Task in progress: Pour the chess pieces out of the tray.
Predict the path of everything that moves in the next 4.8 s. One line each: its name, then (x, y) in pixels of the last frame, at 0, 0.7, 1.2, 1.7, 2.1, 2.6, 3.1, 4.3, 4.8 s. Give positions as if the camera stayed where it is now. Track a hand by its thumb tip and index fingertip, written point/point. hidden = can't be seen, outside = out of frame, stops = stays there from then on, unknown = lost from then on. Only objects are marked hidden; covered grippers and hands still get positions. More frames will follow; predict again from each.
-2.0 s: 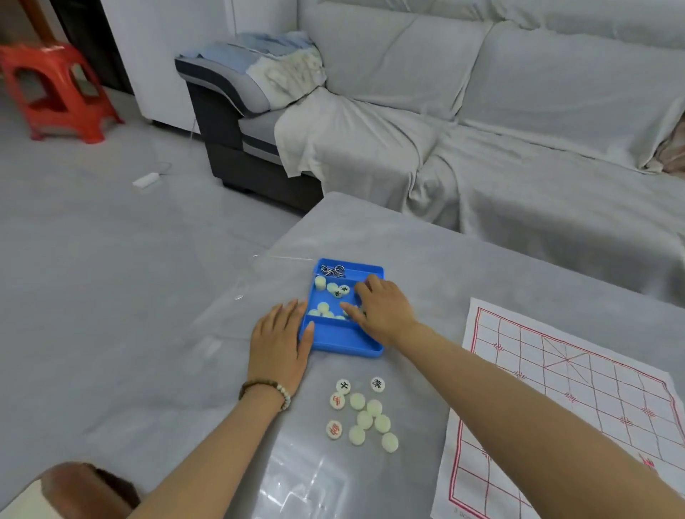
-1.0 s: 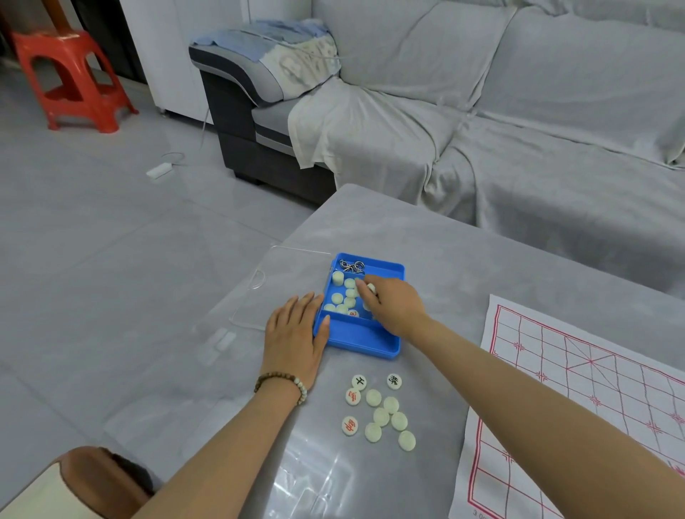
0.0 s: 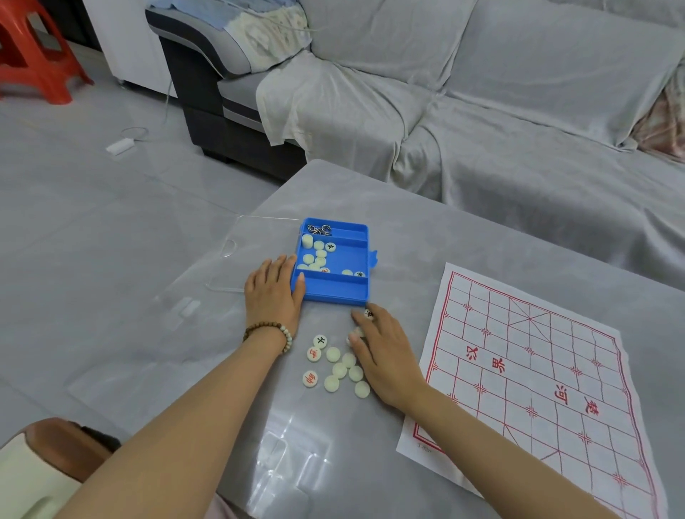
handful of round chess pieces: (364, 323) (351, 336) (351, 336) (351, 336) (351, 336) (351, 336) (351, 336) hidden hidden
left hand: (300, 275)/(288, 255) (299, 275)/(289, 254) (299, 275)/(289, 254) (290, 268)/(287, 254) (290, 267)/(289, 252) (286, 265)/(287, 254) (290, 265)/(287, 257) (289, 361)/(299, 311) (314, 356)/(310, 317)
right hand: (353, 331)/(352, 307) (359, 360)/(366, 316) (335, 355)/(349, 313) (312, 250)/(330, 249) (297, 244)/(310, 235) (302, 242)/(311, 251) (301, 248)/(320, 269) (342, 315)/(334, 307) (328, 367)/(334, 323)

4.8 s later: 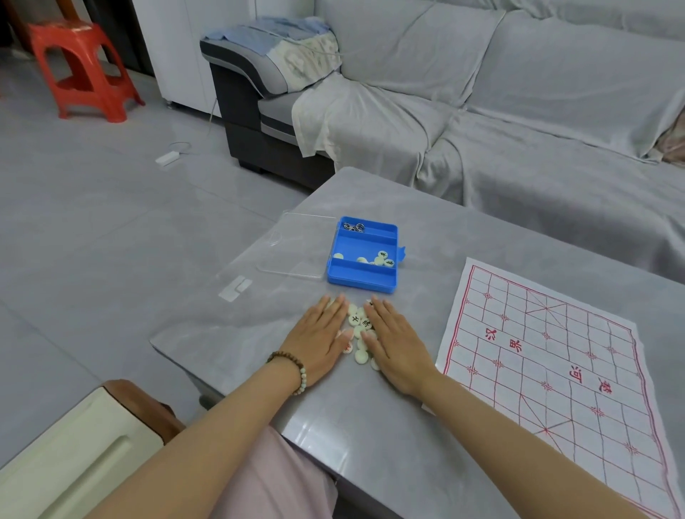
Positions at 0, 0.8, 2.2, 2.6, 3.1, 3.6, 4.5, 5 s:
handful of round chess pieces: hidden hidden (348, 250) (348, 250) (341, 250) (341, 250) (339, 257) (302, 306)
left hand: (350, 325)/(346, 295) (331, 257)/(328, 240) (344, 291)/(337, 266) (316, 268)/(309, 249) (314, 261)/(309, 245) (312, 262)/(308, 247) (301, 254)/(304, 243) (274, 307)/(277, 285)
right hand: (363, 333)/(366, 301) (350, 252)/(364, 257) (399, 329)/(398, 299) (376, 288)/(375, 265) (327, 243)/(340, 247) (331, 243)/(343, 258) (321, 242)/(339, 262) (295, 310)/(292, 299)

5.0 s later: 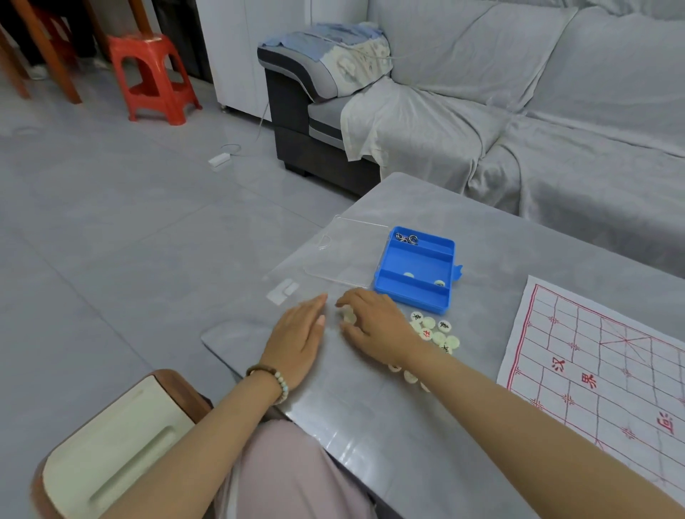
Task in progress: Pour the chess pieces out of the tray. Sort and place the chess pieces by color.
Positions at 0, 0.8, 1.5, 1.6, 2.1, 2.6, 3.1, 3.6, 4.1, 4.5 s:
metal ring puzzle: (412, 240) (412, 240) (412, 240) (412, 240) (412, 240) (412, 240) (407, 240) (410, 240) (446, 238) (473, 285)
metal wire puzzle: (400, 238) (400, 238) (400, 238) (400, 238) (400, 238) (400, 238) (400, 238) (400, 238) (400, 238) (420, 239)
pale round chess piece: (409, 275) (409, 275) (410, 260) (408, 261) (373, 346) (372, 366) stops
round chess piece with red character: (440, 284) (441, 283) (436, 270) (436, 264) (412, 358) (390, 381) stops
left hand: (323, 314)/(325, 292) (414, 263)/(409, 259) (420, 264)/(414, 253) (417, 262)/(411, 254) (379, 354)/(380, 339) (382, 322)/(380, 311) (376, 248)/(361, 231) (373, 246)/(361, 230) (397, 259)/(385, 240) (420, 281)/(414, 275)
right hand: (342, 319)/(340, 307) (439, 275)/(441, 269) (436, 260)/(437, 263) (437, 257)/(437, 261) (413, 349)/(409, 350) (411, 325)/(411, 323) (401, 243)/(408, 236) (399, 240)/(400, 240) (438, 230)/(436, 228) (466, 271)/(460, 273)

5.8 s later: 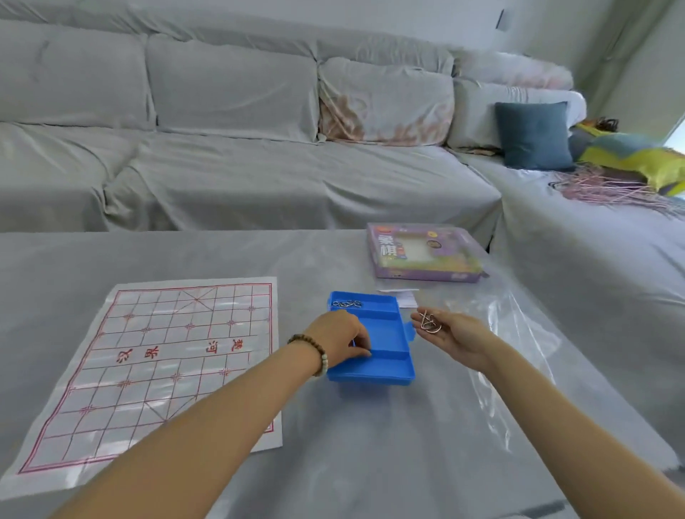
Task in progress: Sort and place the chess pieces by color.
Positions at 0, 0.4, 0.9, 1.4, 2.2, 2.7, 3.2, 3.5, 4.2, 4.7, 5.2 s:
blue plastic tray with clear lid: (369, 336) (385, 366) (385, 367) (385, 367) (385, 367) (385, 367) (385, 367) (380, 365) (386, 365) (422, 350) (428, 342)
metal ring puzzle: (429, 322) (429, 317) (418, 295) stops
metal wire puzzle: (347, 304) (363, 327) (364, 324) (356, 330) (424, 292) stops
left hand: (372, 348)/(369, 345) (394, 380)/(388, 376) (359, 340)/(345, 310) (343, 359)/(323, 318) (325, 328)/(312, 304) (320, 322)/(314, 306) (302, 339)/(284, 317) (302, 329)/(278, 313) (380, 366)/(364, 344) (437, 392)/(409, 336) (399, 357)/(373, 321)
right hand: (429, 313)/(416, 312) (430, 310)/(423, 309) (434, 275)/(430, 273) (350, 335)/(350, 325) (418, 290)/(421, 294) (437, 283)/(433, 286) (391, 370)/(393, 349) (394, 370)/(393, 350) (445, 352)/(435, 345) (494, 339)/(479, 330) (462, 340)/(450, 328)

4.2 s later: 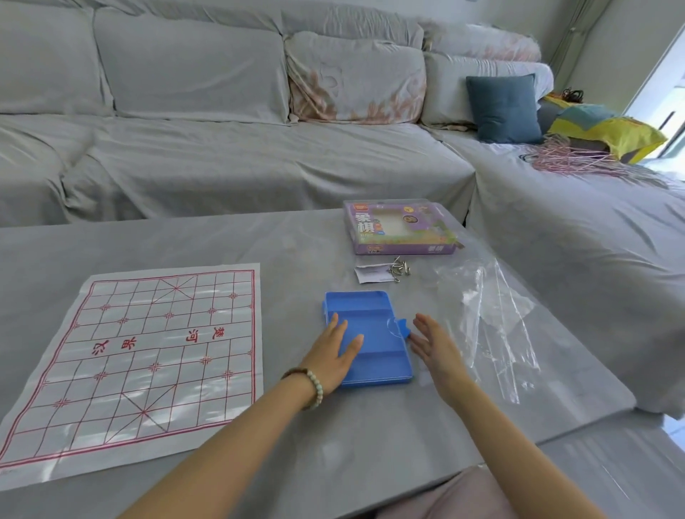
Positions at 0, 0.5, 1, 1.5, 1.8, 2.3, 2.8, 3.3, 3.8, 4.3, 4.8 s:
blue plastic tray with clear lid: (366, 336) (401, 320) (407, 311) (407, 311) (407, 311) hidden hidden hidden hidden hidden hidden
left hand: (360, 337)/(344, 319) (417, 357)/(388, 307) (377, 325)/(352, 295) (143, 401)/(129, 350) (141, 387)/(132, 344) outside outside outside outside outside outside
right hand: (422, 319)/(414, 314) (468, 303)/(455, 297) (438, 306)/(427, 296) (211, 372)/(222, 339) (186, 384)/(217, 335) outside outside outside outside outside outside

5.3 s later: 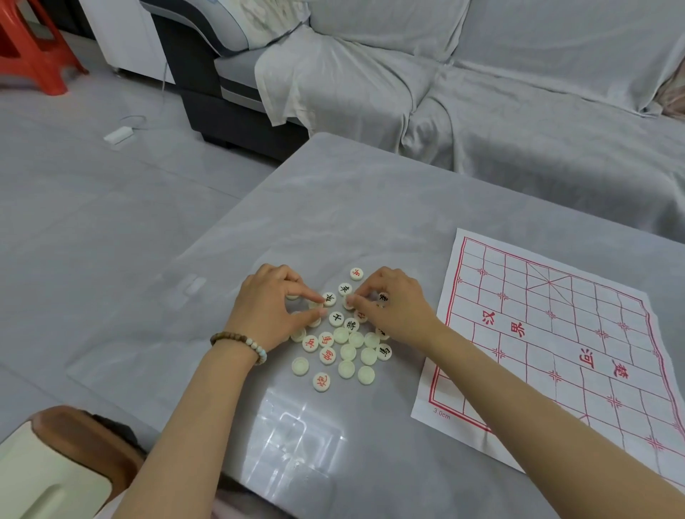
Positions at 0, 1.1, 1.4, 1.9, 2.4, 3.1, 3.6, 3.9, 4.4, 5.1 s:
round chess piece with red character: (356, 273) (356, 273) (356, 273) (336, 233) (330, 239) stops
left hand: (330, 310)/(325, 299) (336, 288)/(345, 270) (302, 273)/(315, 260) (317, 280)/(323, 257) (316, 256)/(326, 242) (269, 253)/(285, 235) (301, 289)/(315, 274) (324, 313)/(342, 297) (326, 325)/(341, 297) (342, 355)/(361, 341)
right hand: (347, 292)/(353, 299) (349, 319)/(355, 275) (347, 279)/(350, 250) (328, 260)/(336, 240) (379, 268)/(359, 261) (332, 287)/(321, 267) (379, 300)/(357, 282) (367, 333)/(347, 307) (398, 389)/(380, 337) (389, 355)/(376, 344)

